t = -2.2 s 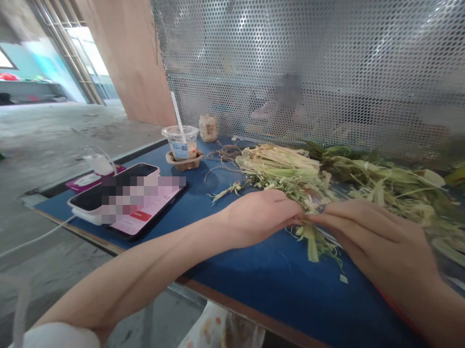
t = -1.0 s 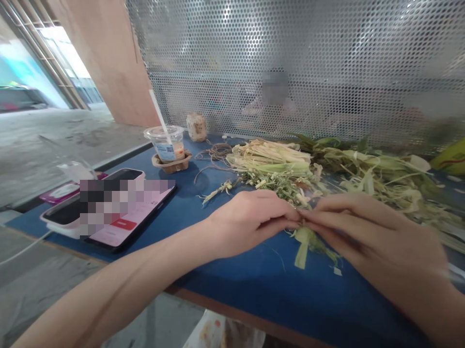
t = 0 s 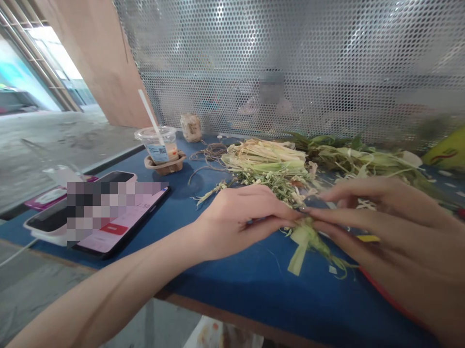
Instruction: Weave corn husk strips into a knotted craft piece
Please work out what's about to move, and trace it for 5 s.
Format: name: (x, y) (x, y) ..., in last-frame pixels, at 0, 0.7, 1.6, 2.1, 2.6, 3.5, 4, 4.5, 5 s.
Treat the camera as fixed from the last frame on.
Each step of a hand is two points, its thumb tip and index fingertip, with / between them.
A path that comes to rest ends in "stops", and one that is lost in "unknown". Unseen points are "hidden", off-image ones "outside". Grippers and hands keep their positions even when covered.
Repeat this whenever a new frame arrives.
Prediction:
green woven corn husk craft piece: (306, 235) (305, 234) (297, 222) (298, 244) (301, 231) (303, 235) (302, 228) (305, 231) (293, 214)
left hand: (286, 226)/(300, 227) (293, 229)/(297, 225) (284, 228)/(281, 224) (287, 255)/(285, 247) (288, 222)/(283, 219) (305, 225)/(313, 229) (298, 215)/(315, 217) (297, 221)/(323, 226) (290, 197)/(291, 195)
right hand: (330, 221)/(313, 216) (318, 218)/(313, 219) (303, 224)/(286, 203) (298, 254)/(293, 242) (294, 225)/(294, 223) (297, 219)/(294, 216) (302, 210)/(301, 208) (301, 214)/(301, 210) (299, 204)/(296, 193)

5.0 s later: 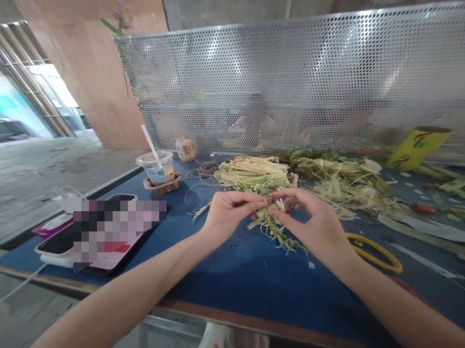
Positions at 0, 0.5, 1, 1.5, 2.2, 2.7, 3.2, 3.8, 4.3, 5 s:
green woven corn husk craft piece: (269, 218) (274, 223) (276, 223) (275, 227) (274, 226) (271, 224) (273, 226) (278, 230) (280, 234) (274, 230)
left hand: (265, 205)/(266, 203) (273, 210)/(274, 204) (272, 209)/(257, 176) (270, 210)/(264, 185) (271, 211)/(267, 187) (265, 204)/(262, 185) (270, 210)/(269, 190) (274, 222)/(271, 191) (274, 223)/(271, 192) (268, 215)/(268, 195)
right hand: (273, 210)/(272, 202) (277, 206)/(273, 202) (283, 207)/(277, 207) (277, 212)/(275, 212) (281, 209)/(271, 210) (279, 212)/(280, 215) (280, 211)/(272, 205) (283, 216)/(273, 219) (280, 215)/(275, 218) (280, 218)/(277, 220)

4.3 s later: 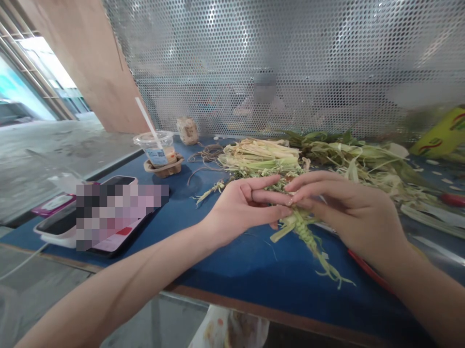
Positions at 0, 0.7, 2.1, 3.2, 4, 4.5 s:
green woven corn husk craft piece: (298, 223) (290, 218) (285, 221) (290, 218) (289, 222) (296, 226)
left hand: (292, 211)/(286, 175) (284, 201)/(281, 179) (282, 200)/(231, 148) (284, 201)/(241, 146) (283, 207)/(245, 150) (283, 210)/(254, 157)
right hand: (299, 201)/(293, 204) (297, 205)/(294, 207) (302, 206)/(296, 210) (308, 202)/(302, 209) (305, 209)/(304, 214) (310, 221)/(311, 227)

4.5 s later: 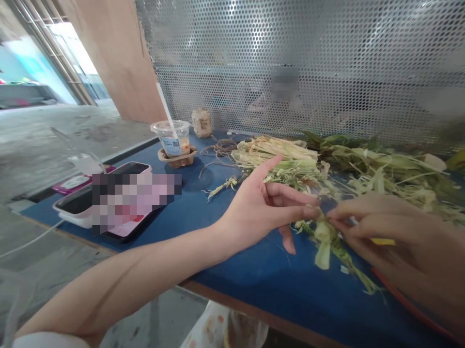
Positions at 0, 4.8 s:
green woven corn husk craft piece: (326, 235) (342, 264)
left hand: (313, 215)/(278, 154) (325, 247)/(315, 197)
right hand: (345, 231)/(343, 238) (356, 262)/(356, 269)

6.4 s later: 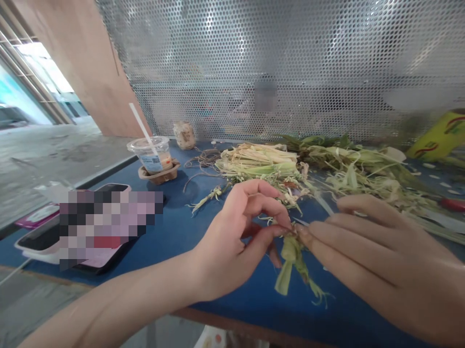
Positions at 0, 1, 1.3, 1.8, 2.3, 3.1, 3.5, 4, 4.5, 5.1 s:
green woven corn husk craft piece: (293, 253) (306, 259) (301, 252) (290, 240) (277, 240) (284, 240) (281, 233) (282, 250) (281, 242) (276, 232)
left hand: (281, 228)/(279, 202) (277, 257)/(286, 262) (281, 228)/(283, 208) (290, 237)/(273, 235) (274, 236)/(260, 247) (274, 239)/(260, 251) (267, 225)/(268, 237) (279, 230)/(275, 245) (279, 231)/(277, 232) (272, 225)/(275, 226)
right hand: (336, 256)/(303, 258) (300, 226)/(316, 234) (308, 234)/(323, 243) (304, 230)/(306, 242) (285, 226)/(289, 241) (293, 219)/(289, 231) (300, 206)/(282, 205) (304, 230)/(284, 238) (285, 236)/(286, 240) (282, 228)/(285, 229)

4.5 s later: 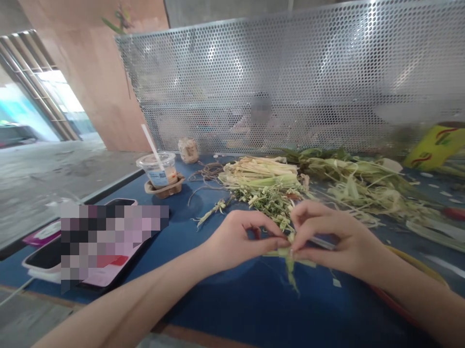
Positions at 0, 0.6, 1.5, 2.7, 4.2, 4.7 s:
green woven corn husk craft piece: (289, 255) (283, 245) (296, 282) (274, 245) hidden (279, 228)
left hand: (286, 243)/(285, 245) (279, 238)/(281, 239) (290, 274)/(290, 280) unknown
right hand: (293, 249)/(294, 253) (289, 240)/(291, 242) (301, 263)/(295, 266) (285, 238)/(283, 246) (290, 240)/(291, 240) (285, 234)/(286, 242)

